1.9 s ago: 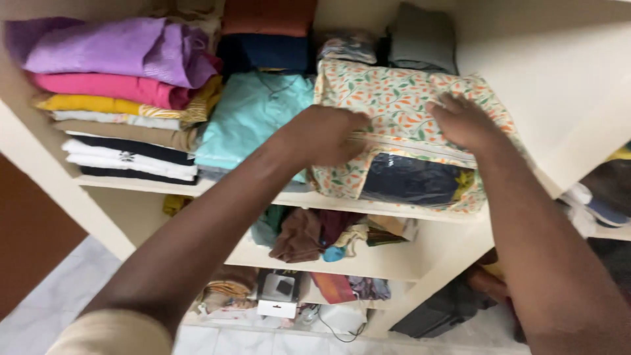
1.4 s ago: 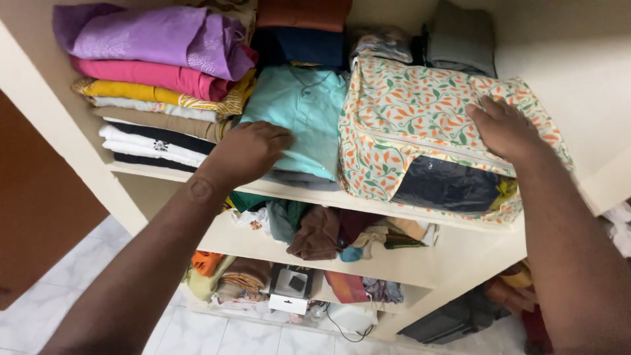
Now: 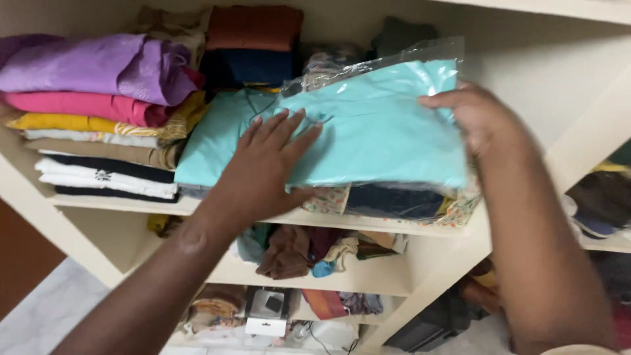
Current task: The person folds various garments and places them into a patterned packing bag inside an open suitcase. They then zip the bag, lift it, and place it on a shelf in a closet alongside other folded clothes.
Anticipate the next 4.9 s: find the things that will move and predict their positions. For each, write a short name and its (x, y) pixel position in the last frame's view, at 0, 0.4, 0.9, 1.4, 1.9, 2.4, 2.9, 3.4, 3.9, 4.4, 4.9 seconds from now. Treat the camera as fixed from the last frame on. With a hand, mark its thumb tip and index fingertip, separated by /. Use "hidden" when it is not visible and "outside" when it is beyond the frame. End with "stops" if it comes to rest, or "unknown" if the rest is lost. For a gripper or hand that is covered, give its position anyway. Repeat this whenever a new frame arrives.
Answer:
turquoise shirt in clear plastic wrap: (373, 128) (382, 111) (397, 53) (368, 66) stops
folded turquoise shirt: (219, 136) (219, 136) (219, 136) (219, 136) (198, 102) (281, 87) (401, 74) (426, 22) (435, 39) (358, 127) (358, 127)
folded light grey garment: (195, 189) (195, 189) (195, 189) (195, 189) (195, 189) (195, 189) (195, 189) (195, 189) (195, 189) (195, 189) (229, 174)
left hand: (321, 192)/(321, 121) (332, 153)/(356, 129) (356, 94)/(355, 58) (201, 149)/(211, 128) (192, 134)/(192, 121) (267, 167)/(288, 161) (304, 24)/(337, 29) (373, 30)/outside (396, 91)/(409, 38) (283, 161)/(276, 134) (218, 219)/(220, 182)
right hand: (422, 97)/(420, 83) (420, 103)/(439, 93) (412, 41)/(437, 25) (347, 189)/(344, 175) (207, 138)/(219, 120) (316, 74)/(309, 52) (480, 57)/(478, 29) (489, 24)/(511, 10) (417, 97)/(453, 42) (406, 250)/(405, 236) (336, 300)/(331, 291)

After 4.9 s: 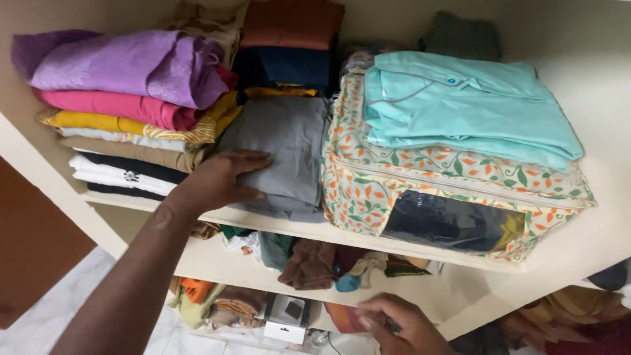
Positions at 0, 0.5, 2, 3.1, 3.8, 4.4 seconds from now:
folded light grey garment: (281, 148) (276, 169) (574, 24) (532, 64) stops
folded grey garment with white tag: hidden hidden (307, 76) (307, 76) (307, 76) (356, 38)
left hand: (258, 196)/(269, 157) (265, 196)/(273, 173) outside (558, 33)/(526, 17) (308, 134)/(320, 101) (320, 71)/(324, 63)
right hand: (368, 322)/(362, 311) (275, 199)/(288, 195) outside (568, 27)/(561, 30) (408, 211)/(395, 200) (342, 53)/(339, 48)

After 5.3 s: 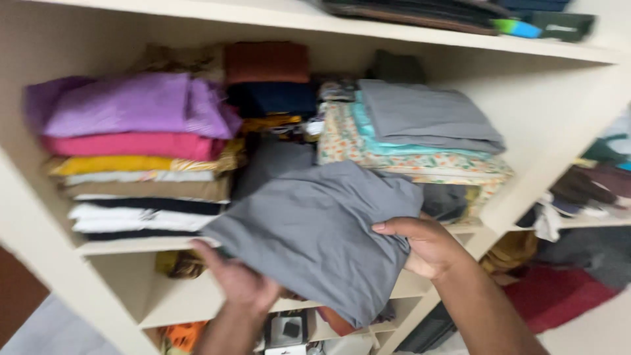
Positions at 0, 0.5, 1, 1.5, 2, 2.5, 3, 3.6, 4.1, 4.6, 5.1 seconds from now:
folded grey garment with white tag: (320, 232) (379, 119) (401, 114) (398, 100) (438, 85) stops
folded grey trousers: (274, 160) (274, 160) (274, 160) (274, 160) (274, 160) (268, 160) (299, 157) (338, 253) (382, 193) (395, 84) (388, 122)
left hand: (194, 239)/(256, 208) (343, 122)/(322, 76) (386, 120)/(358, 85) (374, 85)/(367, 92) (259, 230)/(257, 198) (257, 185)/(259, 182) (306, 210)/(301, 175) (300, 246)/(273, 225) (319, 194)/(318, 193) (367, 44)/(375, 56) (358, 105)/(347, 92)
right hand: (382, 224)/(367, 204) (438, 97)/(422, 97) (435, 120)/(446, 93) (446, 88)/(449, 73) (421, 275)/(408, 260) (303, 239)/(292, 229) (315, 190)/(320, 174) (355, 226)/(339, 228) (420, 150)/(399, 156) (423, 55)/(418, 58) (408, 94)/(403, 91)

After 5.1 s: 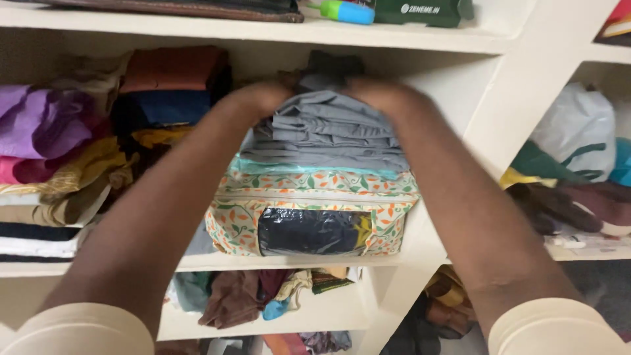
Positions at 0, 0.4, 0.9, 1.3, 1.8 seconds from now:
folded grey trousers: (330, 116) (334, 183) (346, 43) stops
folded grey garment: (200, 240) (200, 240) (200, 240) (154, 177) (169, 234)
left hand: (287, 95)/(283, 73) (304, 175)/(305, 175) (220, 280)/(213, 231) (154, 216)/(163, 190) (159, 304)/(156, 267)
right hand: (341, 85)/(350, 75) (343, 180)/(362, 158) outside/(335, 347) (254, 332)/(254, 330) (146, 323)/(158, 268)

